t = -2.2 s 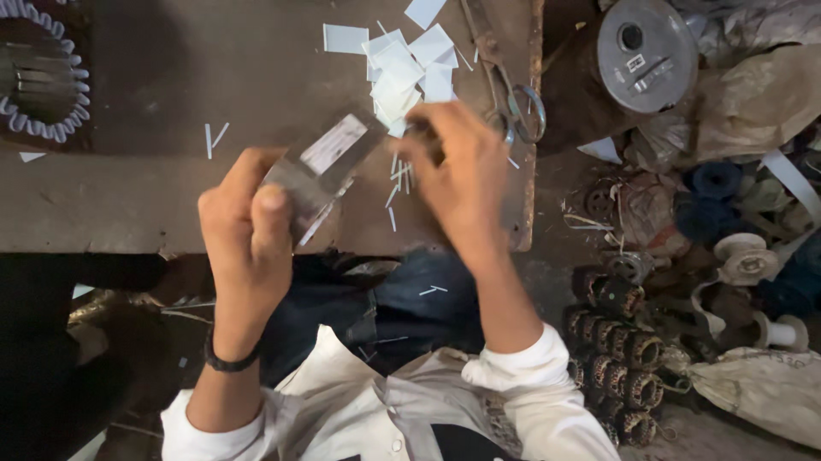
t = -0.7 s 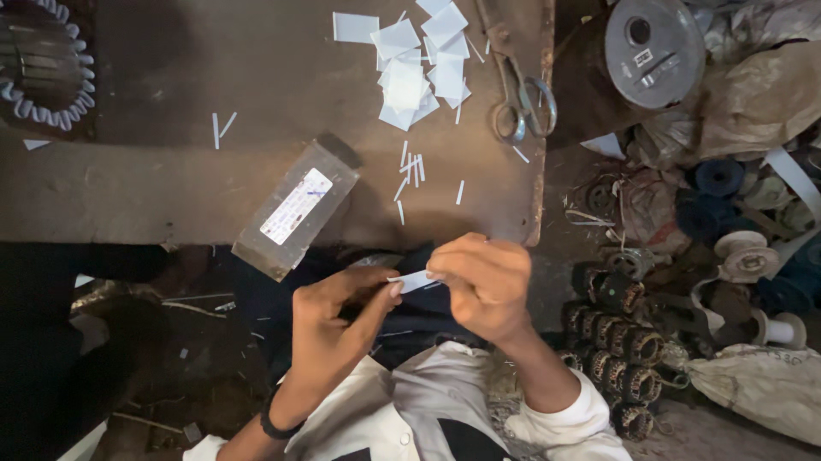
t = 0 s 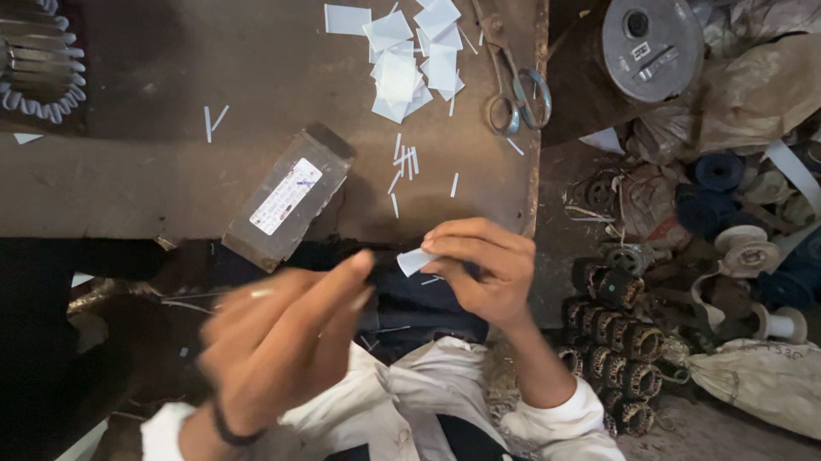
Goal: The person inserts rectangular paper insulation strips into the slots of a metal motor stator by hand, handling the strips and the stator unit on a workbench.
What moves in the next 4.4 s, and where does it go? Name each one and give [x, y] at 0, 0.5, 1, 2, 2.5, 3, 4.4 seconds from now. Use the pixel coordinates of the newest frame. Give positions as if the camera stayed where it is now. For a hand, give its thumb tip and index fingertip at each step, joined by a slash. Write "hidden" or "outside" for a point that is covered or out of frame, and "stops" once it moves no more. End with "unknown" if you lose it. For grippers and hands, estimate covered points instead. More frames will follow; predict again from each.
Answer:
metal stator with white label: [289, 197] [309, 171] [288, 182] [286, 187] [289, 178] [302, 157] [305, 157]
white paper insulation strip: [416, 260] [381, 241] [335, 209] [325, 215] hidden hidden hidden
white paper insulation strip: hidden hidden hidden hidden hidden [375, 69] [390, 276]
left hand: [361, 269]/[360, 245] [354, 170]/[277, 40] [322, 208]/[279, 124] [308, 213]/[251, 127] [305, 184]/[230, 92] [325, 112]/[256, 51] [371, 283]/[376, 279]
right hand: [421, 260]/[427, 243] [393, 241]/[402, 233] [342, 214]/[351, 204] [339, 209]/[360, 180] [373, 164]/[383, 142] [378, 98]/[381, 72] [403, 274]/[396, 259]

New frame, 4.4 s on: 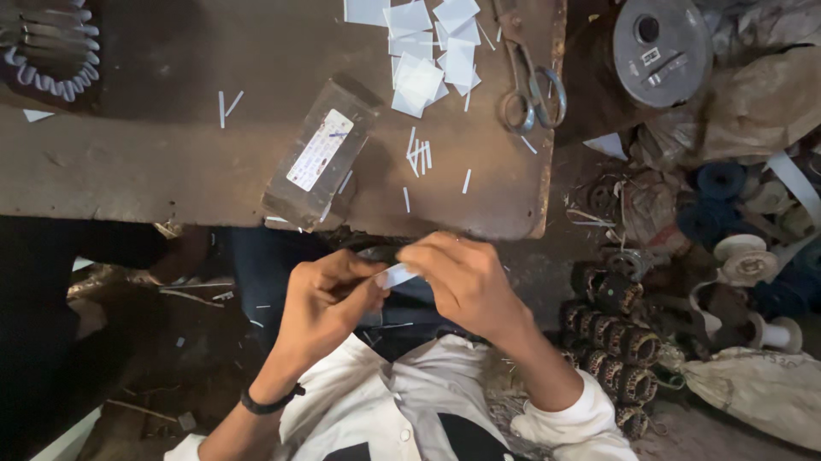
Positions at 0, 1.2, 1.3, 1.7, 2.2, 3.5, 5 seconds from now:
metal stator with white label: [321, 151] [326, 135] [327, 131] [304, 129] [317, 143] [320, 155] [316, 147]
white paper insulation strip: [400, 274] [368, 165] [369, 168] [357, 163] hidden hidden hidden
white paper insulation strip: hidden hidden hidden hidden [416, 76] [424, 223] [410, 235]
left hand: [380, 280]/[384, 276] [303, 162]/[276, 110] [304, 158]/[281, 111] [255, 144]/[257, 104] [292, 176]/[278, 126] [384, 278]/[371, 244] [274, 214]/[266, 161]
right hand: [413, 273]/[408, 258] [362, 172]/[374, 152] [366, 184]/[378, 154] [366, 177]/[375, 142] [373, 143]/[401, 114] [441, 204]/[431, 184] [418, 232]/[426, 219]

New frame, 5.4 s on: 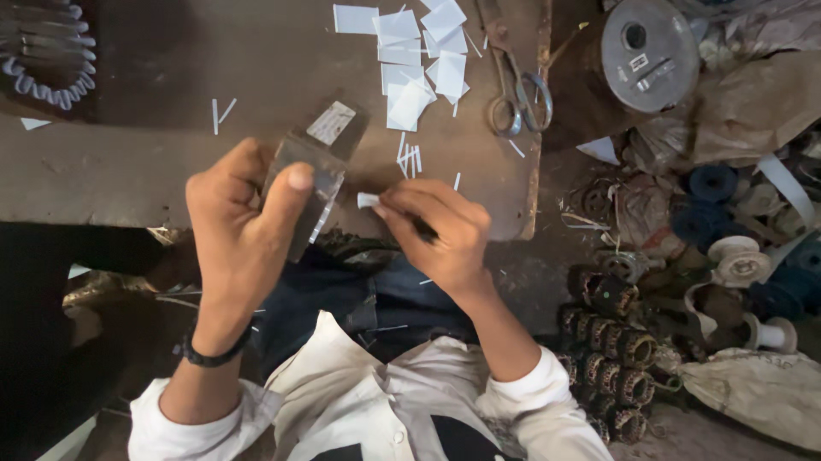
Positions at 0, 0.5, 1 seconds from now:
white paper insulation strip: [369, 200] [350, 177] [353, 186]
left hand: [308, 166]/[293, 175] [313, 154]/[289, 185] [307, 142]/[268, 191]
right hand: [382, 204]/[391, 195] [357, 182]/[362, 171] [358, 197]/[368, 177]

